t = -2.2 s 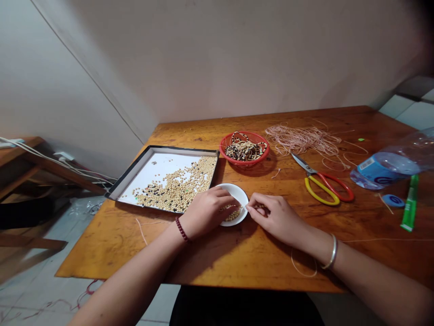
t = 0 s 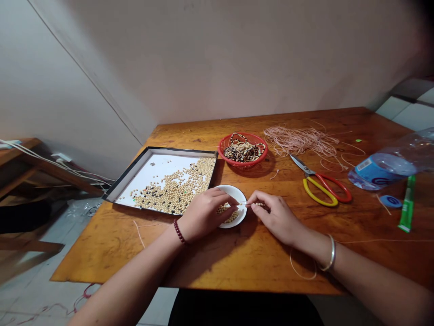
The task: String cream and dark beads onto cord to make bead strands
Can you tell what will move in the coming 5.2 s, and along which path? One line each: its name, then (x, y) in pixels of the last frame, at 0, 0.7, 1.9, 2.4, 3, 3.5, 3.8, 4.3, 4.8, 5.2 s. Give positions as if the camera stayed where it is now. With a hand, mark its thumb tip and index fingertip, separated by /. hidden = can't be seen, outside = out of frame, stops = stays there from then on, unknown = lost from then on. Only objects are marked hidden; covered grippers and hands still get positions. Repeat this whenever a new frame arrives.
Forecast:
right hand: (253, 206)/(248, 209) (245, 210)/(241, 210) (250, 206)/(252, 210) (251, 206)/(253, 212) (253, 210)/(253, 214) (252, 211)/(252, 215) (249, 207)/(249, 212) (249, 209)/(237, 205) (250, 206)/(246, 208) (248, 208)/(248, 213)

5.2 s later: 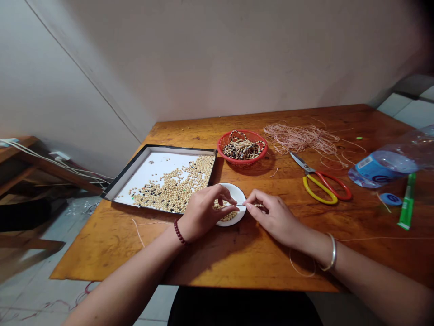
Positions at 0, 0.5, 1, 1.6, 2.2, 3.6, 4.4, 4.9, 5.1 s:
thin cord strung with cream beads: (257, 206) (256, 206) (256, 207) (256, 208) (253, 207) (250, 211) stops
left hand: (237, 209)/(228, 201) (236, 209)/(230, 202) (236, 208)/(233, 203) (237, 211)/(235, 209) (236, 209)/(242, 207) (228, 210)/(224, 210) (238, 215)/(234, 210) stops

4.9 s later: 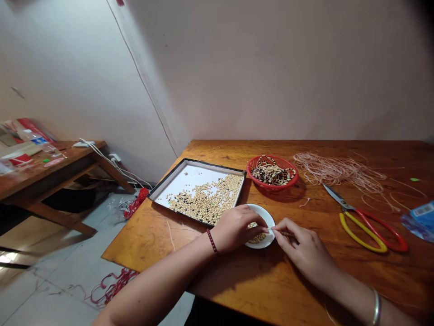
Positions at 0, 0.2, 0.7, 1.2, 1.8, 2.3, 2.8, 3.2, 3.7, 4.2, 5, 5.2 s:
left hand: (269, 233)/(265, 229) (269, 234)/(264, 230) (268, 229)/(268, 223) (266, 224)/(258, 221) (269, 228)/(267, 226) (271, 232)/(268, 230) stops
right hand: (274, 233)/(274, 237) (274, 234)/(271, 237) (278, 231)/(269, 224) (280, 224)/(273, 222) (278, 226)/(276, 233) (276, 230)/(272, 234) (275, 230)/(273, 236) (276, 230)/(274, 236) (276, 231)/(275, 237) (276, 232)/(275, 238) (275, 233)/(272, 234) (273, 234)/(269, 234)

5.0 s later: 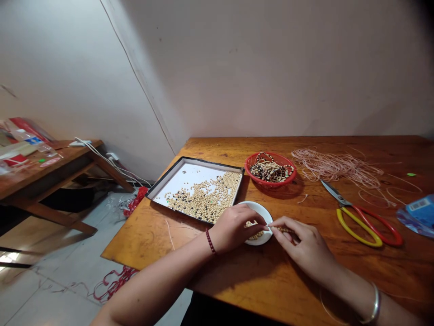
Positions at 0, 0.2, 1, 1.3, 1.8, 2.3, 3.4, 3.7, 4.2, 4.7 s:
thin cord strung with cream beads: (283, 230) (281, 231) (286, 232) (286, 231) (283, 230) (280, 233) (283, 228) (283, 224) (285, 222) (286, 220)
left hand: (268, 230)/(264, 226) (268, 231)/(265, 227) (268, 232)/(265, 229) (266, 228)/(264, 227) (266, 227)/(259, 225) (263, 230)/(261, 226) (212, 196)/(205, 191) (222, 198)/(216, 192) (227, 199)/(226, 198) (226, 200)/(228, 200)
right hand: (272, 230)/(269, 231) (271, 231)/(267, 231) (272, 228)/(271, 224) (272, 226)/(272, 223) (271, 229)/(270, 224) (267, 232)/(261, 231) (270, 225)/(270, 230) (272, 221)/(270, 226) (277, 217)/(273, 220) (278, 215)/(275, 219)

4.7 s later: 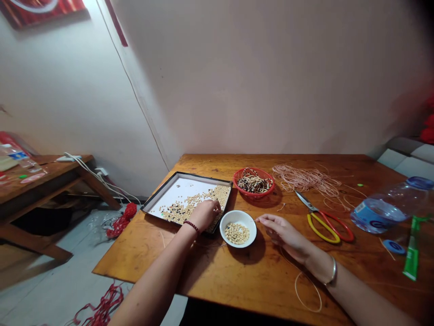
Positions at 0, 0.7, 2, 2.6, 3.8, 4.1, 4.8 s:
thin cord strung with cream beads: (266, 224) (268, 227) (265, 232) (265, 232) (263, 234) (263, 227) (262, 229)
left hand: (218, 210)/(219, 211) (248, 228)/(246, 226) (252, 233)/(247, 229) (252, 232)/(250, 230) (249, 230)/(245, 229) (247, 228)/(248, 223) (249, 228)/(247, 228)
right hand: (259, 220)/(258, 224) (255, 224)/(254, 229) (253, 229)/(252, 234) (253, 230)/(252, 235) (253, 231)/(248, 231) (255, 225)/(252, 228) (257, 226)/(253, 227)

